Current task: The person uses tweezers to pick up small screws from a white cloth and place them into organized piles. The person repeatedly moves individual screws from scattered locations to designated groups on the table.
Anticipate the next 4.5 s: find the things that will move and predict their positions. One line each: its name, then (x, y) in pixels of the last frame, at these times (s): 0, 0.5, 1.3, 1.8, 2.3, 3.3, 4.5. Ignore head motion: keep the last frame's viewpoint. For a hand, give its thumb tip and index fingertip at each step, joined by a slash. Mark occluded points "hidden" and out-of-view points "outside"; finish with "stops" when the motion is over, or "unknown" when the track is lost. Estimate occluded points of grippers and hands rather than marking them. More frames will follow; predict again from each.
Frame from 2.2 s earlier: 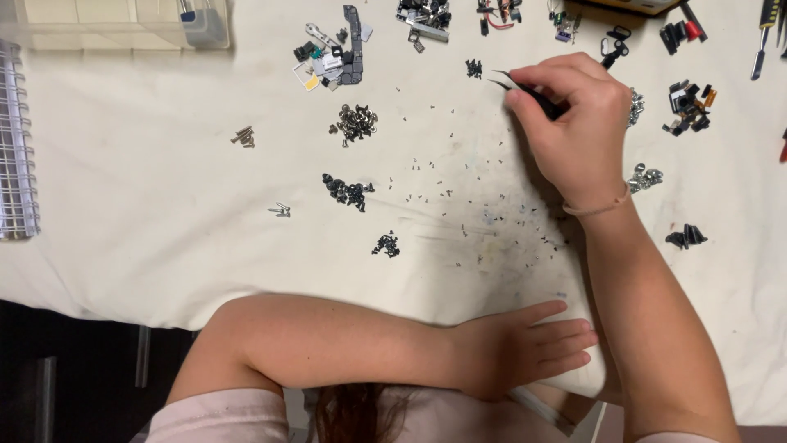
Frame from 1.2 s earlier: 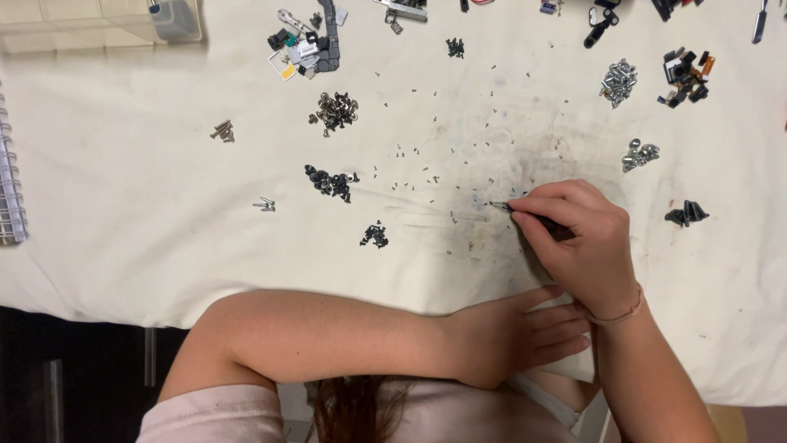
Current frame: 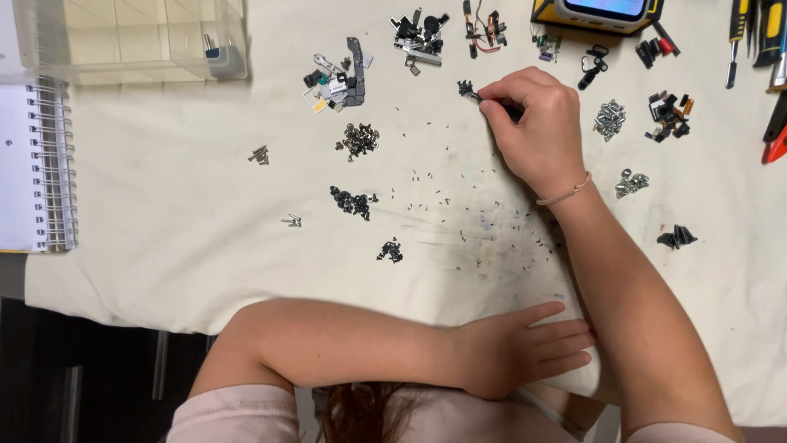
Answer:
black curved tweezers: (502, 106) (532, 232) (530, 238) (530, 237) (532, 190) (638, 228) (587, 270)
tiny black screw: hidden (491, 223) (493, 225) (493, 225) (489, 178) hidden hidden
right hand: (488, 101)/(480, 98) (519, 228)/(517, 222) (514, 230)/(509, 229) (515, 230)/(510, 228) (505, 185)/(507, 181) (639, 230)/(648, 213) (581, 256)/(577, 252)

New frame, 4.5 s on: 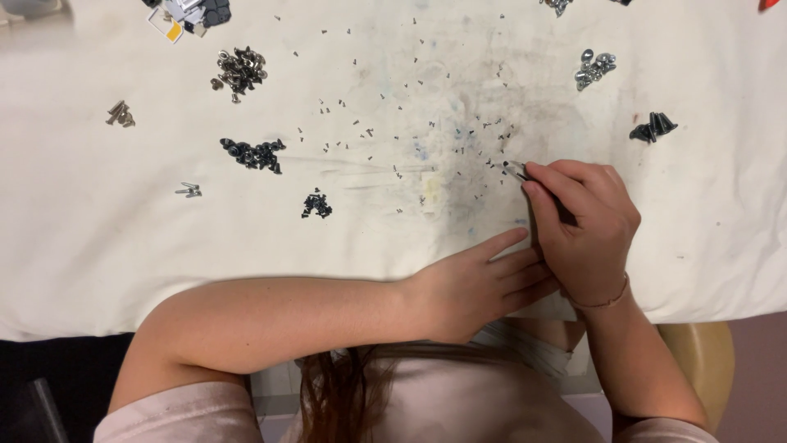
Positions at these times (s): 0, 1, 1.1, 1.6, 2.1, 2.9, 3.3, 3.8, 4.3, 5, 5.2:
black curved tweezers: (544, 190) (404, 217) (369, 220) (523, 191) (552, 205) outside (503, 30) (559, 172) (554, 169) (450, 26) outside
small black wide-head screw: (505, 164) (359, 210) (322, 214) hidden hidden hidden hidden hidden hidden hidden hidden
tiny black screw: hidden hidden hidden hidden (502, 172) outside hidden hidden hidden hidden hidden
tiny black screw: hidden hidden hidden hidden hidden hidden hidden (512, 142) (514, 142) (404, 12) outside
left hand: (495, 315)/(560, 284) (492, 245)/(494, 227) (491, 239)/(494, 220) (508, 293)/(544, 263) (531, 294)/(543, 254) (521, 282)/(519, 184) (524, 295)/(551, 218) (517, 313)/(553, 250) (518, 316)/(553, 255) (208, 37)/outside outside
right hand: (537, 174)/(531, 169) (395, 207)/(385, 209) (360, 211)/(349, 215) (497, 174)/(492, 165) (533, 186)/(532, 178) outside (480, 20)/(473, 5) (546, 154)/(543, 147) (541, 149)/(536, 146) (434, 20)/(426, 16) outside

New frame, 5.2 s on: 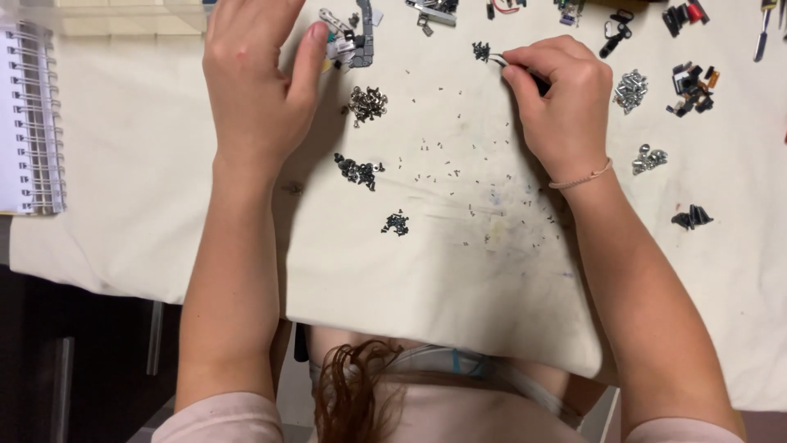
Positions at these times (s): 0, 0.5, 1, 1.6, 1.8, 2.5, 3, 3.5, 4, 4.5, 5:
black curved tweezers: (526, 73) (624, 168) (581, 212) (586, 161) (541, 82) (567, 227) (564, 223) (565, 223) (568, 127) (549, 74) (590, 240)
tiny black screw: hidden hidden (544, 191) (545, 139) (502, 64) hidden hidden hidden hidden hidden hidden
tiny black screw: hidden hidden hidden hidden hidden (529, 203) (529, 203) (528, 202) (526, 109) hidden hidden
left hand: (314, 23)/(314, 3) (323, 56)/(347, 20) (499, 287)/(531, 278) (507, 318)/(538, 292) (506, 306)/(540, 299) (507, 314)/(536, 296) (507, 316)/(536, 296) (509, 314)/(535, 294) (504, 314)/(531, 296) (505, 303)/(530, 296) (510, 314)/(535, 297)
right hand: (511, 67)/(504, 59) (605, 155)/(609, 145) (568, 199)/(567, 194) (563, 144)/(562, 141) (525, 75)/(522, 70) (554, 212)/(551, 206) (551, 209)/(546, 206) (551, 207)/(548, 204) (547, 116)/(547, 113) (533, 67)/(530, 57) (578, 225)/(577, 223)

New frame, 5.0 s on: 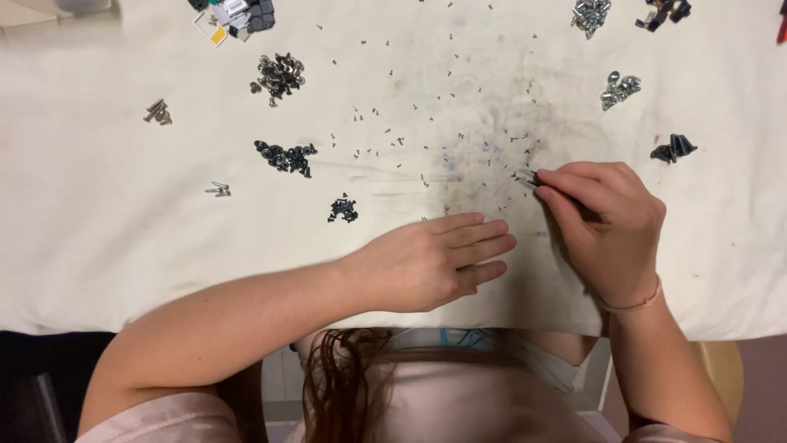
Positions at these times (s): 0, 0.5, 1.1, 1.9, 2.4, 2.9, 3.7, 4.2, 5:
black curved tweezers: (558, 194) (556, 197) (559, 197) (565, 188) outside (571, 162) (561, 199) (561, 197) (516, 86)
tiny black screw: hidden hidden hidden (524, 166) outside hidden hidden hidden hidden
tiny black screw: hidden hidden hidden hidden hidden hidden (516, 182) (517, 180) (461, 70)
right hand: (544, 180)/(542, 177) (541, 181)/(539, 182) (545, 181)/(544, 181) (538, 165)/(537, 165) outside (542, 146)/(543, 138) (542, 187)/(540, 184) (545, 183)/(542, 185) (490, 74)/(489, 71)

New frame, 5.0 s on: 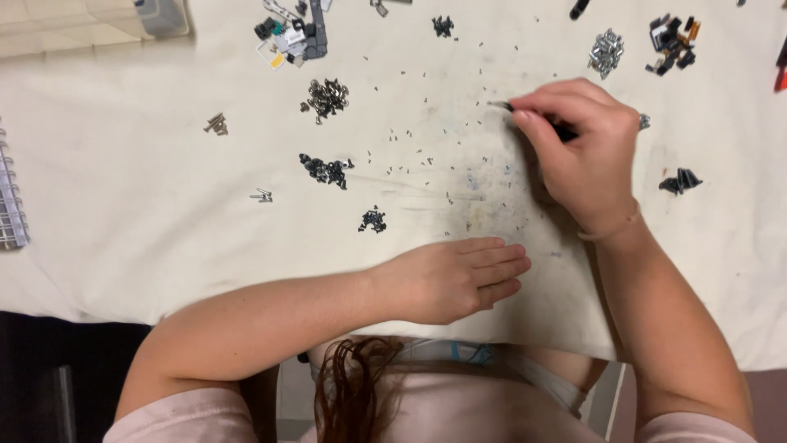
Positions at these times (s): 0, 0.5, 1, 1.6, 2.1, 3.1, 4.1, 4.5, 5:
black curved tweezers: (539, 118) (491, 37) (583, 41) (659, 76) (595, 114) (561, 71) (512, 68) (500, 132) (490, 84)
tiny black screw: (489, 102) (447, 28) hidden hidden hidden hidden hidden hidden hidden
right hand: (515, 108)/(515, 105) (477, 33)/(469, 24) (571, 33)/outside (649, 68)/(666, 20) (612, 111)/(599, 90) (571, 74)/(550, 65) (512, 65)/(489, 71) (497, 121)/(478, 132) (486, 81)/(464, 84)

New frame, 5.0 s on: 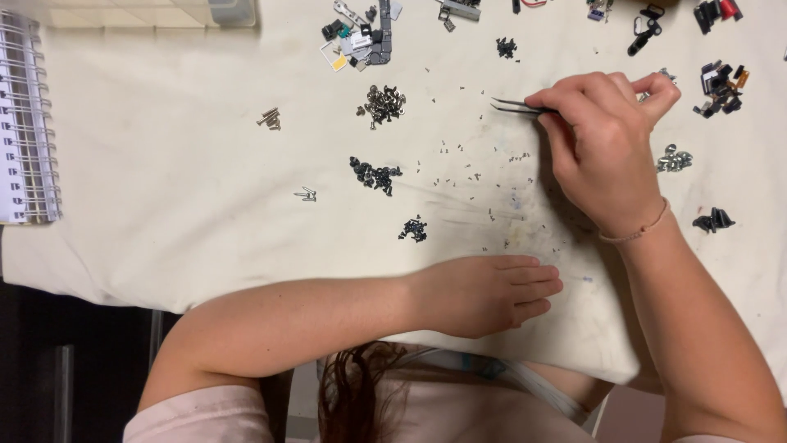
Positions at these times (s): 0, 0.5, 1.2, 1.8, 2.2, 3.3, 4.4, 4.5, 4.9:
black curved tweezers: (553, 108) (458, 55) (488, 129) (436, 130) (445, 144) (665, 197) (630, 214) (617, 220) (536, 218)
left hand: (523, 317)/(548, 306) (527, 312)/(551, 302) (526, 314)/(550, 305) (520, 316)/(551, 307) (521, 317)/(550, 307) (534, 345)/(530, 338) (510, 375)/(557, 326) (505, 373)/(553, 325) (497, 379)/(540, 359)
right hand: (549, 105)/(528, 105) (471, 40)/(445, 53) (495, 112)/(470, 140) (440, 120)/(428, 148) (453, 144)/(446, 166) (655, 200)/(644, 186) (636, 216)/(627, 200) (624, 223)/(615, 208) (543, 217)/(534, 207)

